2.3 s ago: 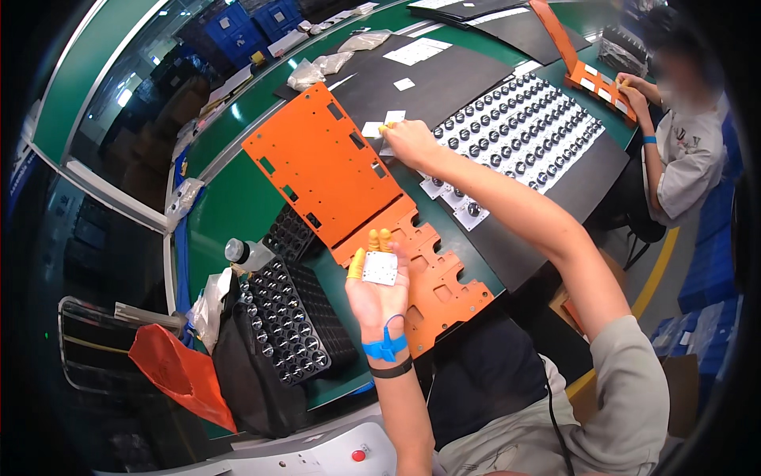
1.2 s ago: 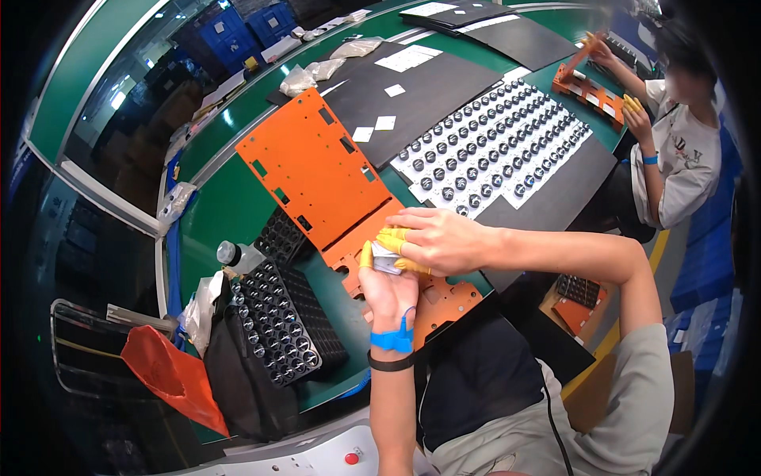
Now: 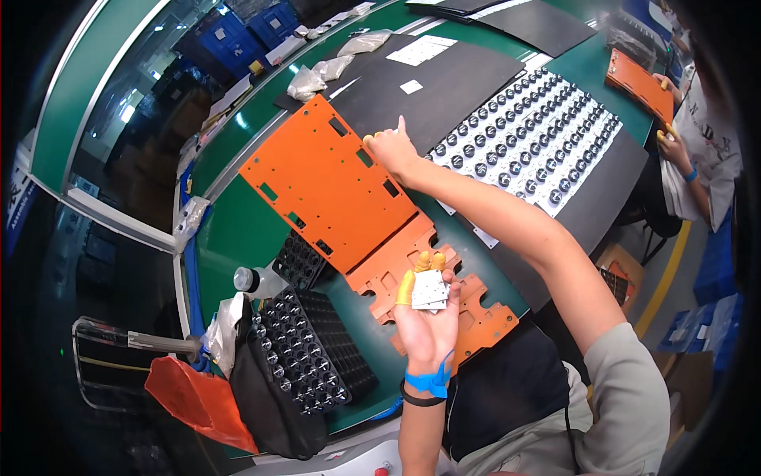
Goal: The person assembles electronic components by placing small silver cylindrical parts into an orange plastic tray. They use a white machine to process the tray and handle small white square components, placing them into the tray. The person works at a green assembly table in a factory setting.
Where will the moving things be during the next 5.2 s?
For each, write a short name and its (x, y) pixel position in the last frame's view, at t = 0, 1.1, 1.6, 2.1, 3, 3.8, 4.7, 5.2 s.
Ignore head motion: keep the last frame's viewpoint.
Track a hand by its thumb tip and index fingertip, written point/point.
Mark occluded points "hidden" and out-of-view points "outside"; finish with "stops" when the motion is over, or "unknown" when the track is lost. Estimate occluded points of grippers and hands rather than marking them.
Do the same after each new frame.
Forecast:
stack of white square boards: (429, 290) (426, 281) (438, 284) (422, 359) (404, 388) (423, 351) (416, 335) (423, 321)
small black and silver cylindrical part: hidden hidden hidden hidden hidden (443, 469) (470, 296) (433, 282)
left hand: (407, 275)/(425, 256) (409, 261)/(422, 246) (419, 261)/(431, 243) (401, 338)/(408, 324) (370, 369)/(390, 348) (396, 373)/(432, 335) (421, 322)/(409, 309) (439, 309)/(415, 301)
right hand: (372, 148)/(372, 146) (376, 147)/(379, 146) (432, 227)/(459, 220) (433, 360)/(433, 342) (289, 372)/(294, 356) (454, 463)/(462, 445) (472, 297)/(482, 282) (435, 287)/(446, 269)

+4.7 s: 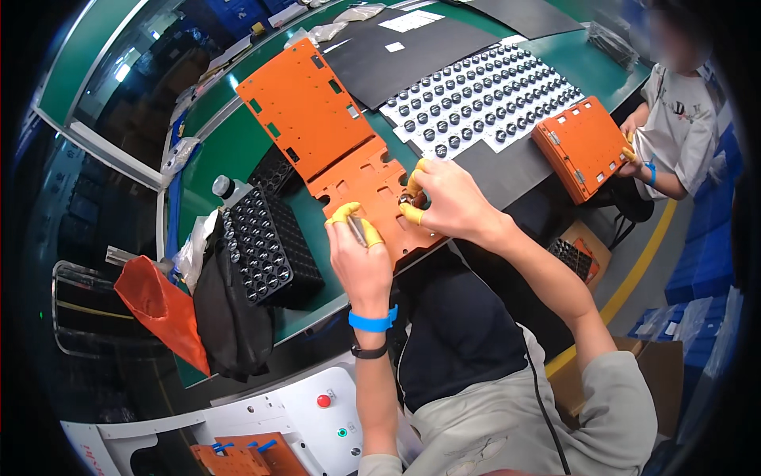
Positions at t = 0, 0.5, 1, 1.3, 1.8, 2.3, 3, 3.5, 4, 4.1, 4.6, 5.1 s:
stack of white square boards: (357, 230) (366, 224) (360, 228) (362, 228) (374, 225) (359, 230) (369, 234) stops
small black and silver cylindrical part: (408, 200) (379, 192) stops
closed orange hinged tray: (583, 146) (583, 146) (583, 146) (588, 160) (582, 170) (508, 170) (482, 205) (509, 224) (361, 363) (363, 378) (337, 449) outside
left hand: (363, 220)/(354, 208) (383, 218)/(362, 208) (378, 220)/(350, 205) (379, 213)/(331, 193) (394, 214)/(346, 194) (414, 218)/(384, 202) (365, 214)/(353, 208) (368, 312)/(393, 262) (332, 440)/(311, 406) (330, 448)/(311, 417) outside/(286, 474) outside
right hand: (411, 203)/(421, 192) (381, 198)/(392, 184) (604, 190)/(614, 189) (584, 176)/(573, 173) (607, 203)/(597, 191) (565, 208)/(568, 171) (560, 241)/(538, 217) (579, 257)/(560, 221) (474, 332)/(457, 287) (457, 316)/(437, 286) (360, 412)/(348, 426) outside

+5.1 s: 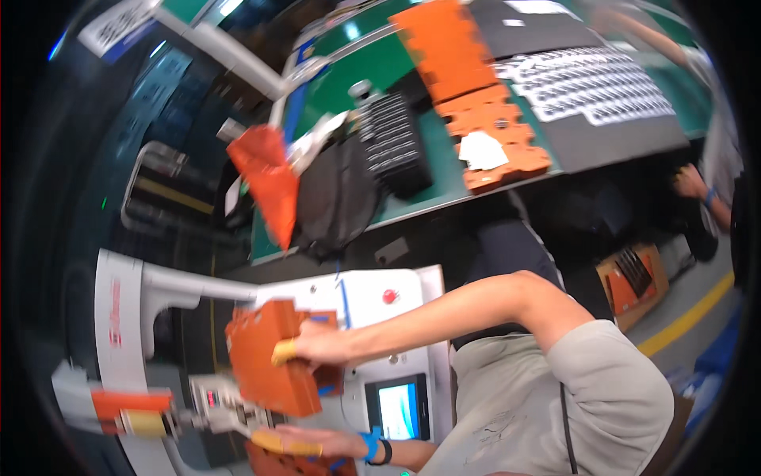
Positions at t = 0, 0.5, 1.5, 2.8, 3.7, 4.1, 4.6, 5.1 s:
closed orange hinged tray: (271, 357) (259, 356) (322, 308) stops
left hand: (291, 450)/(261, 434) (310, 393)/(271, 402) (302, 356)/(266, 359) (293, 362)/(260, 362) stops
right hand: (276, 360)/(277, 363) (280, 348)/(285, 354) (307, 327)/(308, 334) (349, 353)/(347, 352) (382, 367)/(353, 350) (375, 361)/(354, 351) (374, 354)/(358, 350) (376, 353)/(360, 349)

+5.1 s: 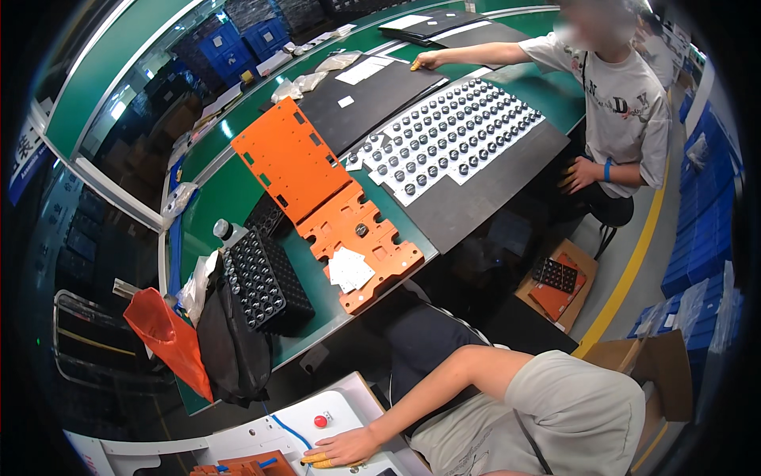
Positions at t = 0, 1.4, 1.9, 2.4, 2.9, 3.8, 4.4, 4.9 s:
closed orange hinged tray: (220, 471) outside outside outside outside outside hidden hidden
closed orange hinged tray: hidden outside outside outside outside outside (380, 371) (531, 287)
right hand: (337, 462)/(321, 464) (388, 444)/(361, 445) (374, 445)/(349, 447) (369, 452)/(355, 458) (368, 459)/(363, 457) (372, 463)/(363, 464) (458, 403)/(432, 400) (566, 311)/(558, 305)

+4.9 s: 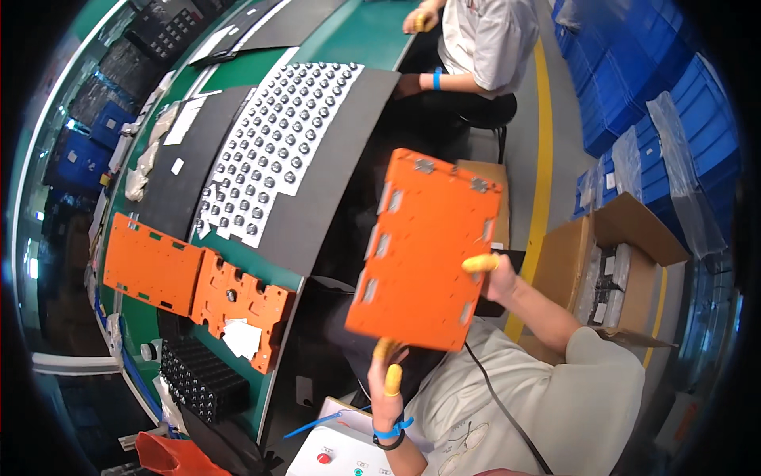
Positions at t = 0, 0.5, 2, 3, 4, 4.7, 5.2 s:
closed orange hinged tray: (426, 250) (470, 147) (388, 28) hidden (370, 20) stops
small black compartment tray: (470, 199) (470, 199) (470, 199) (473, 200) (478, 208) (679, 329) (564, 388)
left hand: (396, 366)/(389, 335) (402, 355)/(401, 340) (381, 329)/(400, 331) (361, 355)/(380, 365) (347, 352)/(361, 360) (341, 338)/(359, 345) (332, 337)/(348, 342)
right hand: (473, 260)/(461, 259) (499, 145)/(487, 133) (397, 16)/(393, 20) (470, 221)/(468, 200) (481, 227)/(495, 188) (684, 313)/(688, 351) (580, 380)/(583, 409)

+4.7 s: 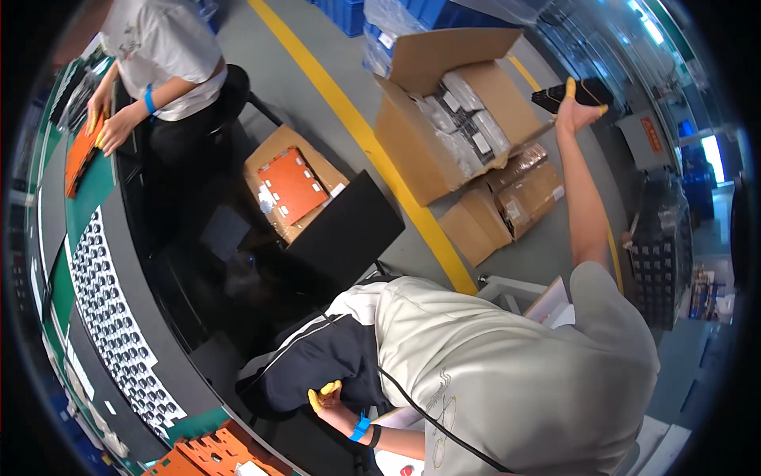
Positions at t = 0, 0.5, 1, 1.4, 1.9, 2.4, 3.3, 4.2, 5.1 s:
small black compartment tray: (571, 96) (516, 224) (510, 179) hidden hidden hidden hidden hidden hidden
left hand: (306, 394)/(322, 384) (302, 400)/(315, 390) (303, 401)/(316, 391) (306, 398)/(318, 388) (315, 389)/(332, 384) (318, 382)/(335, 375) (315, 373)/(331, 369) (320, 368)/(335, 367) (304, 454)/(296, 458)
right hand: (562, 80)/(600, 104) (523, 205)/(551, 220) (498, 201)/(513, 216) (456, 205)/(460, 212) (390, 226)/(388, 224) (332, 277)/(329, 274) (355, 290)/(353, 284) (340, 272)/(337, 265) (251, 395)/(227, 397)

